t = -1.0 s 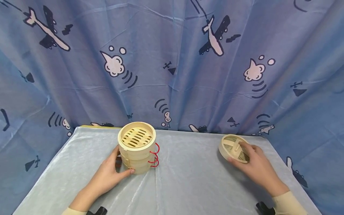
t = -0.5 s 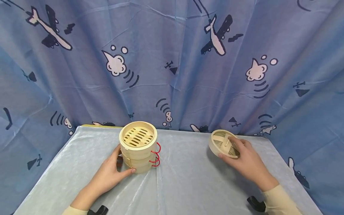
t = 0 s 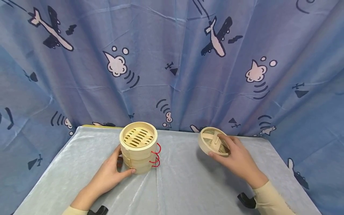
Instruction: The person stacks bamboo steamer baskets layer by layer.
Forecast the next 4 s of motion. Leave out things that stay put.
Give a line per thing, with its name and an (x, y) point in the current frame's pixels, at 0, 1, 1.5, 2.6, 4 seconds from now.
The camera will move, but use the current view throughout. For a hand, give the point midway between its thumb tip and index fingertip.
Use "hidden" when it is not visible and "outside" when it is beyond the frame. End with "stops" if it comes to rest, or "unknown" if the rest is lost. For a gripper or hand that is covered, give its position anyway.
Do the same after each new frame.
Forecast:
round bamboo steamer lid: (214, 142) (196, 136) (189, 134) (164, 134) (142, 131)
right hand: (219, 143) (201, 137) (194, 136) (170, 136) (148, 134)

